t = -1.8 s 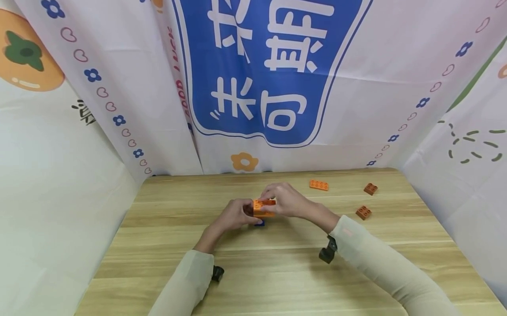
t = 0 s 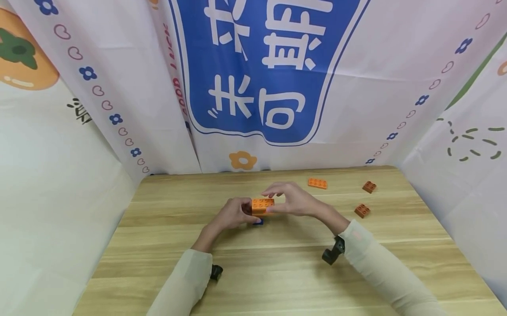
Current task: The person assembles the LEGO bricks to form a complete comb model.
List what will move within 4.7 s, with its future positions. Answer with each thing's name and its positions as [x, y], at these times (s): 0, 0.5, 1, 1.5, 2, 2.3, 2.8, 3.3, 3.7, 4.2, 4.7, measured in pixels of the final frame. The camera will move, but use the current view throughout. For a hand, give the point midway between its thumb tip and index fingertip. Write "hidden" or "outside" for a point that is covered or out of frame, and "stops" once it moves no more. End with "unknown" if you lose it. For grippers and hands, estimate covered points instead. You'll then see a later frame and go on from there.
brown 2x2 LEGO brick: [362, 211] [362, 211] [362, 211] [362, 211] [362, 211] [362, 211] [362, 211] [362, 211] [361, 211] [359, 209] [350, 209]
right hand: [257, 204] [275, 203] [297, 207] [316, 210] [331, 210] [339, 212] [347, 213] [352, 213] [353, 212] [349, 210] [340, 210]

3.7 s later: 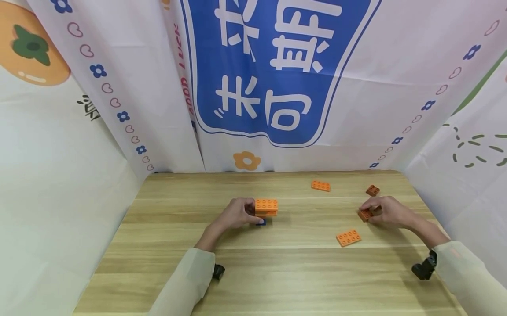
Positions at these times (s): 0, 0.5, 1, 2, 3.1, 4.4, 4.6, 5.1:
brown 2x2 LEGO brick: [365, 214] [363, 212] [354, 211] [332, 212] [302, 209] [270, 199] [267, 199] [262, 200]
right hand: [356, 215] [353, 213] [344, 212] [321, 213] [291, 210] [259, 201] [257, 200] [252, 200]

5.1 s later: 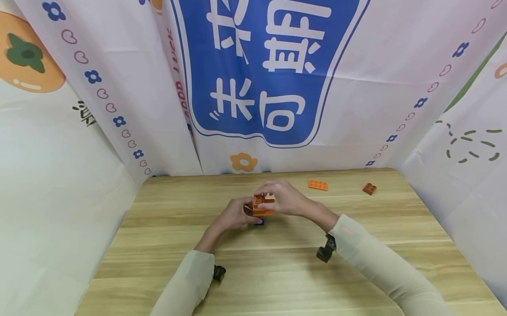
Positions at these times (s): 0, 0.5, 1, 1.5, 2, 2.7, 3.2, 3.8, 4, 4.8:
right hand: [249, 201] [248, 202] [248, 202] [251, 202] [268, 202] [293, 211] [312, 221] [329, 235] stops

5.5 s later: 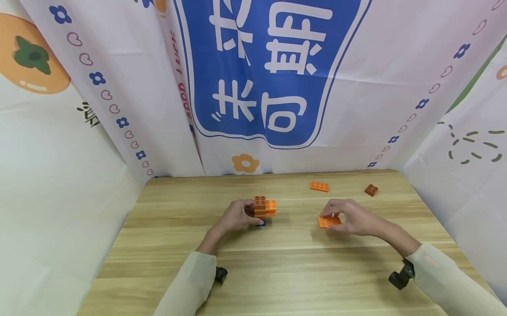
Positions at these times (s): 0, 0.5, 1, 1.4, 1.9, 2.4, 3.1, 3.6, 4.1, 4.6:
orange 2x4 LEGO plate: [330, 221] [316, 214] [301, 206] [290, 202] [276, 198] [269, 199] [266, 198] stops
right hand: [316, 223] [302, 217] [286, 209] [275, 204] [263, 200] [255, 201] [252, 200] [252, 200] [251, 200] [256, 201]

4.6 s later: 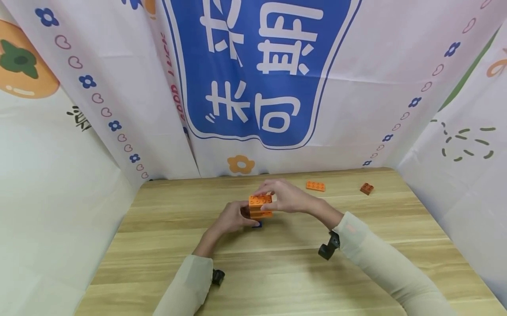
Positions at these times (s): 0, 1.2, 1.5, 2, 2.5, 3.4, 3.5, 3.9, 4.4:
right hand: [251, 203] [301, 200] [315, 196] [332, 192] [346, 189] [353, 189] [354, 189] [354, 193] [353, 197]

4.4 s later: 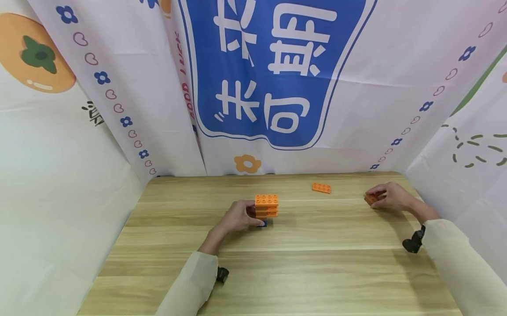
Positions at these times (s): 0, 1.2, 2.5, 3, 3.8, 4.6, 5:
brown 2x2 LEGO brick: [371, 198] [358, 199] [332, 196] [322, 195] [298, 199] [275, 197] [268, 196]
right hand: [360, 200] [347, 200] [321, 197] [311, 198] [287, 201] [264, 199] [256, 197]

